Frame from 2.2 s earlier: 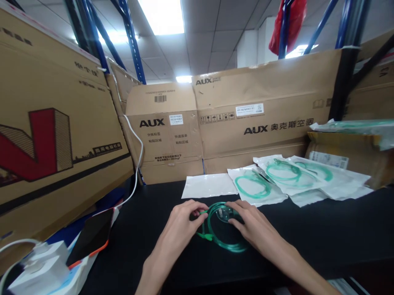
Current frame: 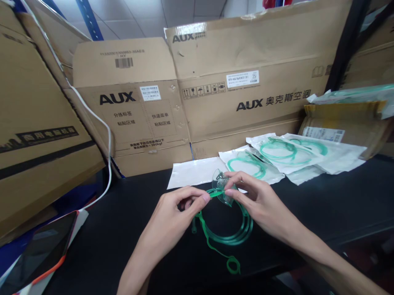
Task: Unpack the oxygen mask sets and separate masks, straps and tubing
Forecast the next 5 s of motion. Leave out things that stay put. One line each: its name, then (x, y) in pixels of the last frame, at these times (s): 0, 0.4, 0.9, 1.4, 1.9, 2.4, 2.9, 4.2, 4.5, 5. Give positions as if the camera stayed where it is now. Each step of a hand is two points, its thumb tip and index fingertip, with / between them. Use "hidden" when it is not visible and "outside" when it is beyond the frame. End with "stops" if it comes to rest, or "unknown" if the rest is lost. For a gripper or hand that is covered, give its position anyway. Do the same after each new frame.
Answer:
clear oxygen mask with green strap: (222, 188) (222, 192) (218, 193) (219, 194) (220, 195) (222, 197) (213, 195) (231, 188) (239, 176) (239, 177)
left hand: (209, 195)/(210, 204) (211, 197)/(212, 207) (210, 194)/(211, 185) (219, 203)/(224, 193) (216, 202)/(219, 192) (217, 204)/(222, 195) (210, 200)/(214, 192) (199, 190)/(203, 189) (191, 193)/(193, 196) (193, 237)/(191, 234)
right hand: (226, 190)/(229, 195) (228, 187)/(232, 193) (225, 193)/(225, 197) (223, 196)/(224, 199) (225, 193)/(227, 193) (226, 191)/(231, 196) (250, 167)/(256, 175) (235, 182)/(226, 170) (242, 169)/(236, 159) (236, 175)/(234, 164)

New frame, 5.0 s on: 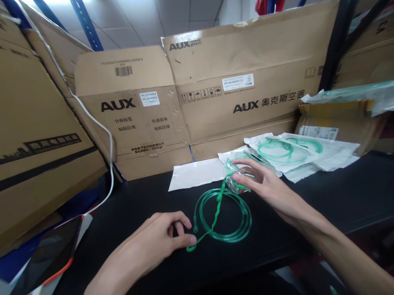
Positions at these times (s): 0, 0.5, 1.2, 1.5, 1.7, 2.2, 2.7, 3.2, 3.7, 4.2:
clear oxygen mask with green strap: (236, 177) (236, 177) (225, 194) (220, 215) (217, 222) (222, 202) (217, 218) (216, 221) (212, 229) (217, 193)
left hand: (195, 236)/(192, 233) (189, 254)/(188, 249) (192, 196)/(194, 200) (196, 196)/(198, 201) (192, 194)/(193, 198) (201, 199)/(198, 218) (206, 196)/(217, 186) (204, 198)/(212, 196) (195, 183)/(196, 183) (195, 183)/(198, 182)
right hand: (233, 175)/(231, 165) (231, 175)/(229, 165) (228, 205)/(223, 187) (225, 220)/(207, 200) (220, 232)/(204, 213) (229, 214)/(213, 189) (228, 231)/(208, 207) (227, 226)/(206, 210) (218, 237)/(200, 220) (222, 203)/(214, 179)

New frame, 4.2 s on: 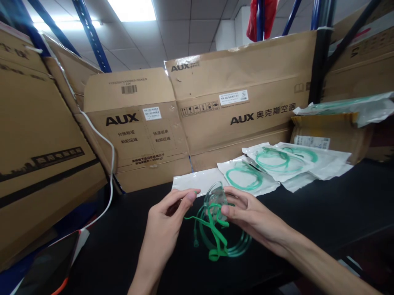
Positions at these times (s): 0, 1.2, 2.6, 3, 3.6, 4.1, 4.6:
clear oxygen mask with green strap: (217, 205) (215, 204) (224, 210) (224, 210) (223, 224) (220, 230) (207, 212)
left hand: (195, 195)/(198, 194) (199, 202)/(199, 207) (205, 206)/(205, 215) (209, 210)/(212, 204) (214, 213)/(217, 211) (220, 229)/(213, 217) (212, 217)/(206, 214)
right hand: (222, 215)/(214, 191) (216, 218)/(219, 196) (221, 204)/(220, 206) (223, 203)/(220, 206) (221, 207)/(218, 209) (232, 190)/(232, 194) (239, 183)/(238, 184)

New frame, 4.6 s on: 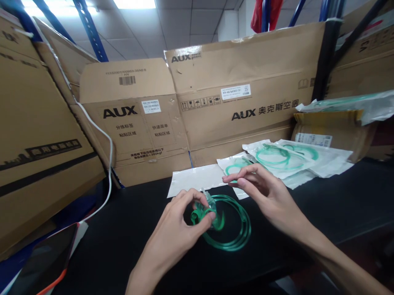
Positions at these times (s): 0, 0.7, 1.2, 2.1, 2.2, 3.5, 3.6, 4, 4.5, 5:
clear oxygen mask with green strap: (207, 206) (233, 179) (239, 195) (230, 212) (229, 216) (228, 214) stops
coiled green tubing: (225, 223) (225, 223) (225, 223) (207, 222) (206, 225) (209, 227) (210, 227) (210, 230) (211, 232) (213, 233)
left hand: (211, 212)/(206, 209) (205, 214)/(203, 200) (193, 220)/(198, 215) (204, 234)/(203, 234) (206, 230)/(206, 232) (211, 211)/(211, 214) (211, 209)/(212, 212) (213, 206)/(213, 208) (211, 203)/(212, 201) (214, 205)/(217, 211)
right hand: (240, 178)/(239, 179) (236, 178)/(235, 172) (236, 189)/(229, 183) (227, 218)/(219, 206) (227, 222)/(219, 209) (223, 218)/(219, 208) (223, 217)/(220, 206) (224, 209)/(226, 214) (222, 209)/(232, 220) (223, 217)/(243, 222)

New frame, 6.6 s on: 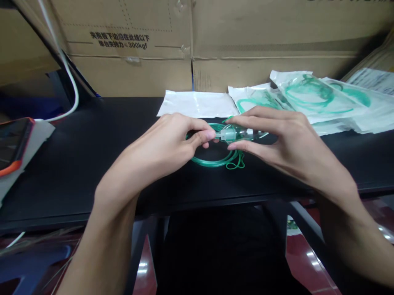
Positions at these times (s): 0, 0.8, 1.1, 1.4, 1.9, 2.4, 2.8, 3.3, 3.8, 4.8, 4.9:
clear oxygen mask with green strap: (236, 134) (232, 138) (232, 138) (236, 137) (233, 139) (235, 127) (238, 124) (235, 129) (237, 135) (243, 139) (242, 138)
left hand: (215, 137)/(212, 147) (219, 130)/(223, 131) (215, 127)/(220, 128) (211, 122)/(224, 127) (209, 126)/(218, 134) (214, 126)/(210, 146) (206, 125)/(215, 135) (207, 124)/(214, 136) (221, 123)/(224, 124) (217, 122)/(224, 131) (218, 121)/(223, 131)
right hand: (231, 149)/(223, 129) (232, 141)/(226, 139) (232, 139)/(238, 152) (235, 135)/(245, 154) (230, 139)/(225, 142) (232, 141)/(226, 116) (233, 138)/(230, 113) (229, 136)/(224, 131) (241, 123)/(238, 149) (240, 130)/(250, 151) (237, 132)/(249, 151)

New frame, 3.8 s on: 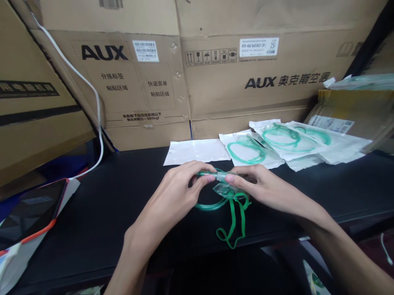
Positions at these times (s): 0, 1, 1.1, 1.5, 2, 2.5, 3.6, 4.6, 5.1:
clear oxygen mask with green strap: (226, 184) (230, 187) (229, 187) (230, 187) (234, 174) (236, 177) (239, 186) hidden hidden
coiled green tubing: (210, 190) (214, 196) (213, 196) (211, 196) (210, 198) (206, 201) (230, 226) hidden hidden
empty white pouch: (196, 152) (196, 152) (196, 152) (196, 152) (196, 152) (196, 152) (196, 152) (192, 161) (188, 168)
left hand: (213, 176)/(216, 175) (210, 175)/(216, 181) (212, 174)/(216, 181) (213, 175)/(217, 183) (197, 205)/(207, 207) (223, 176)/(231, 170) (206, 251)/(214, 250) (214, 180)/(202, 184) (216, 187)/(212, 175)
right hand: (225, 178)/(230, 194) (226, 182)/(238, 195) (224, 183)/(237, 195) (225, 185)/(221, 189) (237, 188)/(221, 177) (251, 184)/(228, 186) unknown

